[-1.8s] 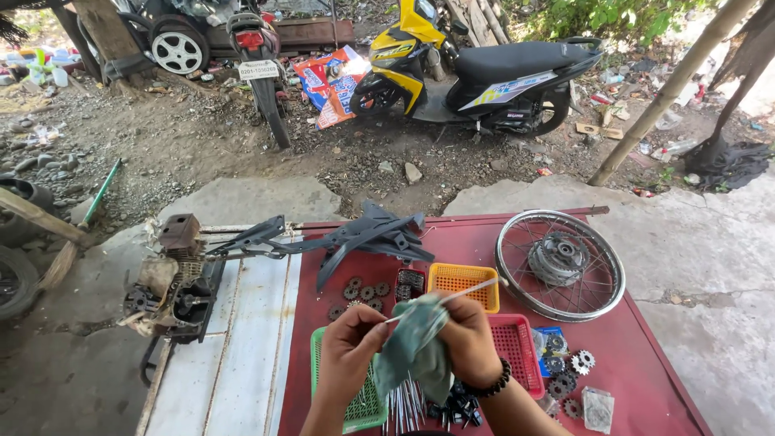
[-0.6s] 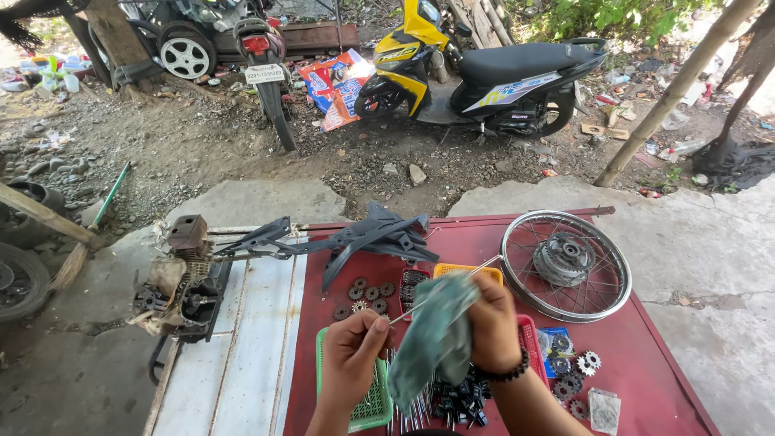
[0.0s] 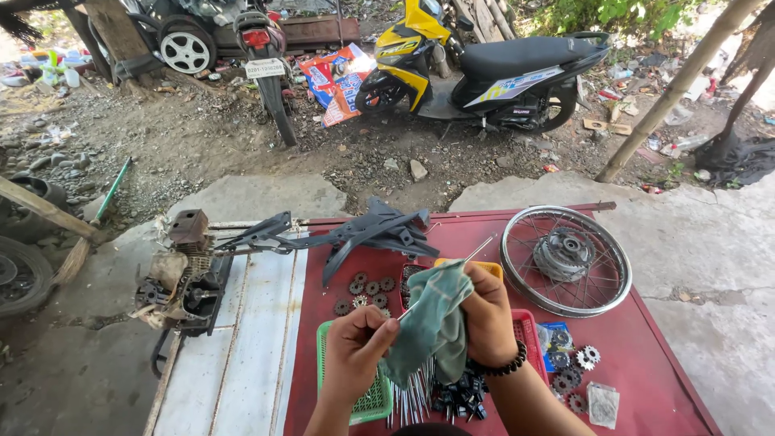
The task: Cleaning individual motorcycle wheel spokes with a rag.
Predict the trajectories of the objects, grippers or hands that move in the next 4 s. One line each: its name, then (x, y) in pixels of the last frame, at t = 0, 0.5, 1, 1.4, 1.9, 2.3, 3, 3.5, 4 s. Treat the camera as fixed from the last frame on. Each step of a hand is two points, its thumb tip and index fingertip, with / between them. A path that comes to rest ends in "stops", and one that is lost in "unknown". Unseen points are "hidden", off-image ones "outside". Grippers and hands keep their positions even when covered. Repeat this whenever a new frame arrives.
teal rag: (430, 325) (438, 321) (434, 323) (433, 321) (435, 323) (436, 328) (460, 309) (458, 313) (455, 318)
metal wheel spoke: (444, 280) (441, 283) (445, 284) (447, 281) (449, 282) (460, 274) (455, 285) (483, 270) (447, 289)
left hand: (395, 324)/(385, 341) (389, 318)/(394, 333) (400, 326)/(396, 324) (400, 323)/(395, 324) (405, 325)/(400, 326) (414, 317)/(417, 331) (413, 318)/(411, 320) (418, 321)/(416, 312) (394, 309)/(397, 340)
right hand: (455, 282)/(447, 279) (476, 275)/(470, 263) (460, 286)/(452, 274) (455, 291)/(445, 283) (460, 289)/(452, 284) (453, 294)/(446, 294) (494, 275)/(485, 267) (485, 279)/(475, 275) (494, 276)/(485, 267)

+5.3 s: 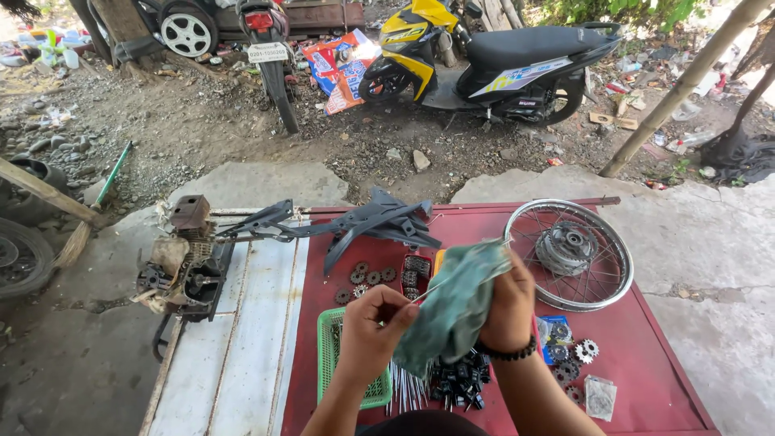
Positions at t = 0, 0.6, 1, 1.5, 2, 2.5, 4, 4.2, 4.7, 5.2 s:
teal rag: (453, 303) (424, 337) (426, 335) (437, 317) (449, 315) (447, 312) (435, 306) (426, 301) (423, 316) (427, 334)
metal wheel spoke: (451, 277) (450, 270) (451, 269) (450, 275) (443, 283) (449, 276) (417, 302) (397, 318) (349, 337) (350, 330)
left hand: (416, 312)/(409, 314) (399, 299)/(401, 334) (414, 315)/(407, 324) (404, 301)/(406, 327) (393, 292)/(395, 325) (404, 300)/(406, 324) (401, 328)/(408, 328) (389, 342)/(393, 340) (351, 356)/(353, 352) (354, 344)/(348, 338)
right hand: (494, 263)/(483, 256) (429, 299)/(417, 295) (439, 287)/(430, 284) (462, 279)/(453, 272) (487, 270)/(479, 259) (479, 268)/(473, 255) (454, 278)/(444, 270) (453, 272)/(443, 271) (442, 296)/(436, 295) (451, 316)/(441, 318)

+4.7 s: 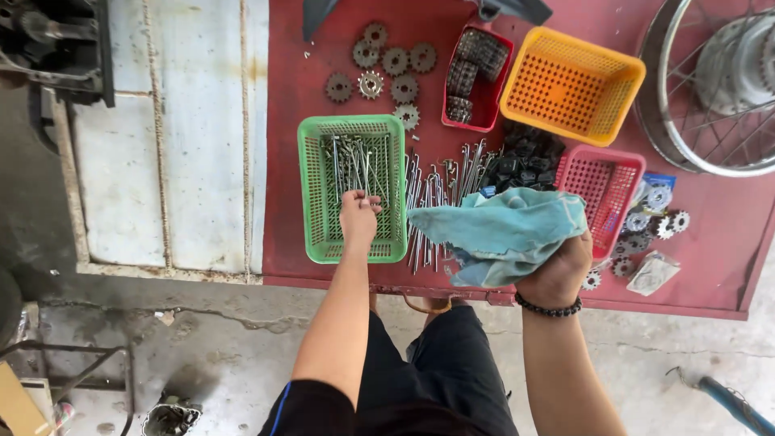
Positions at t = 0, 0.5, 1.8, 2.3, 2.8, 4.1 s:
teal rag: (509, 234) (490, 228) (524, 229) (650, 325) outside (728, 402)
metal wheel spoke: hidden hidden (458, 147) (669, 332) outside (628, 295)
left hand: (362, 201)/(364, 195) (366, 182)/(358, 172) (458, 143)/(453, 141) (695, 326)/(698, 312) outside (453, 332)/(468, 323)
right hand: (557, 205)/(548, 204) (539, 211)/(521, 208) (592, 210)/(573, 219) (751, 287)/(705, 276) outside outside

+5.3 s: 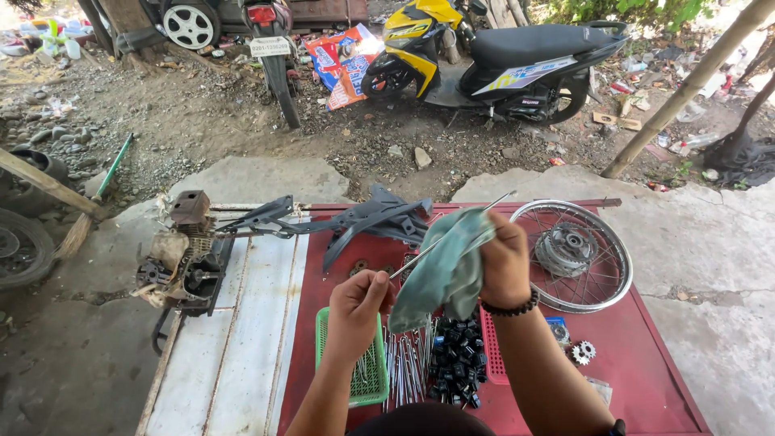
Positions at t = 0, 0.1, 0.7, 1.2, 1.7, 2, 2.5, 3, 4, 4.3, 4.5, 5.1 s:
teal rag: (444, 266) (461, 253) (425, 292) (423, 352) (410, 308) (412, 268) (446, 255) (454, 239) (463, 202) (464, 215) (465, 225) (455, 248)
metal wheel spoke: (446, 239) (443, 242) (408, 279) (404, 336) (390, 301) (400, 265) (445, 232) (435, 228) (451, 182) (450, 202) (454, 199) (469, 206)
left hand: (382, 278)/(393, 294) (385, 281)/(390, 291) (378, 301)/(382, 311) (381, 352)/(379, 354) (358, 317)/(364, 328) (366, 290)/(366, 286) (399, 273)/(399, 291) (385, 277)/(381, 284) (379, 227)/(387, 247) (376, 237)/(380, 255) (390, 248)/(387, 255) (375, 237)/(386, 273)
right hand: (476, 232)/(470, 220) (506, 215)/(500, 199) (440, 258)/(435, 253) (431, 317)/(428, 316) (428, 279)/(424, 271) (437, 239)/(432, 241) (466, 226)/(459, 228) (487, 192)/(478, 197) (514, 156)/(500, 156) (517, 171)/(504, 172) (493, 183)/(485, 191) (502, 186)/(492, 190)

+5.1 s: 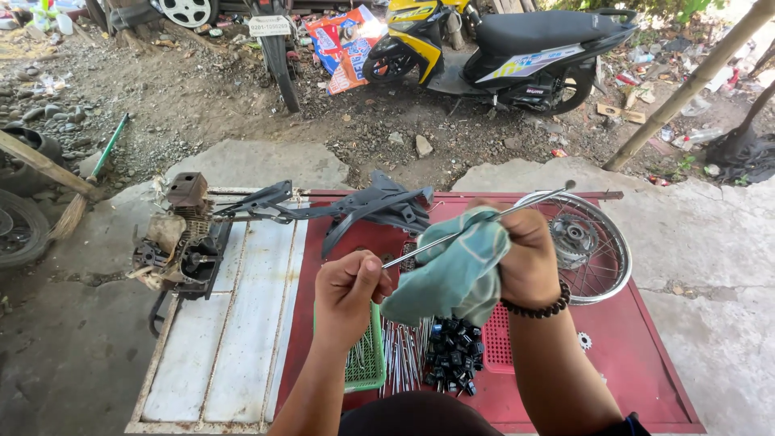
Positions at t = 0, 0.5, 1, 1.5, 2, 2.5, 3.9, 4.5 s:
teal rag: (455, 266) (479, 250) (473, 239) (466, 253) (481, 253) (482, 263) (464, 267) (455, 259)
metal wheel spoke: (470, 228) (464, 229) (454, 227) (462, 228) (462, 236) (483, 236) (480, 227) (465, 215)
left hand: (376, 256)/(387, 291) (395, 275)/(388, 277) (386, 274)/(382, 301) (407, 286)/(384, 307) (386, 277)/(385, 296) (408, 281)/(410, 302) (400, 279)/(404, 294) (415, 286)/(411, 288)
right hand: (504, 207)/(493, 211) (514, 199)/(503, 198) (529, 192)/(514, 193) (505, 204)/(498, 212) (524, 212)/(520, 210) (494, 242)/(492, 240) (501, 236)/(503, 246) (491, 208)/(488, 172)

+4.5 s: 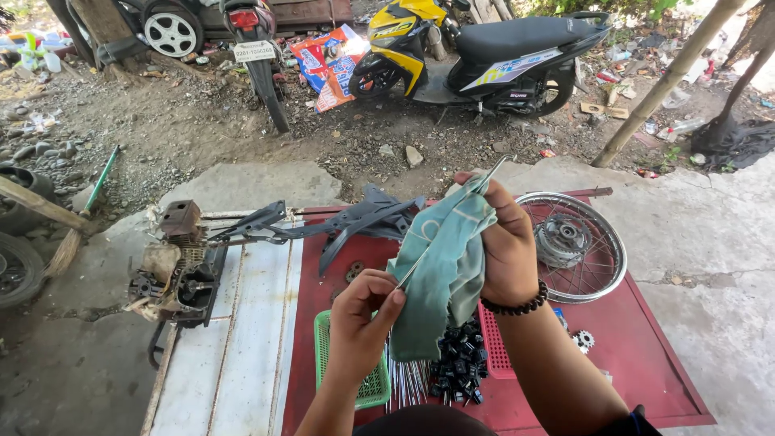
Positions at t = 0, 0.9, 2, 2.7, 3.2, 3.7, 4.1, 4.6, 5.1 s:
teal rag: (438, 266) (429, 283) (435, 277) (430, 306) (445, 287) (441, 284) (444, 278) (449, 272) (444, 270)
metal wheel spoke: (446, 223) (446, 225) (443, 240) (450, 236) (454, 246) (440, 251) (446, 244) (441, 256) (442, 245)
left hand: (403, 297)/(398, 298) (407, 294)/(399, 294) (396, 297)/(406, 289) (406, 305)/(401, 278) (409, 309)/(396, 280) (410, 324)/(412, 293) (401, 303)/(410, 315) (414, 319)/(401, 313) (400, 300)/(402, 313)
right hand: (469, 214)/(463, 180) (445, 237)/(433, 224) (462, 239)/(455, 217) (444, 260)/(429, 246) (485, 240)/(477, 219) (473, 225)/(465, 212) (473, 224)/(464, 208) stops

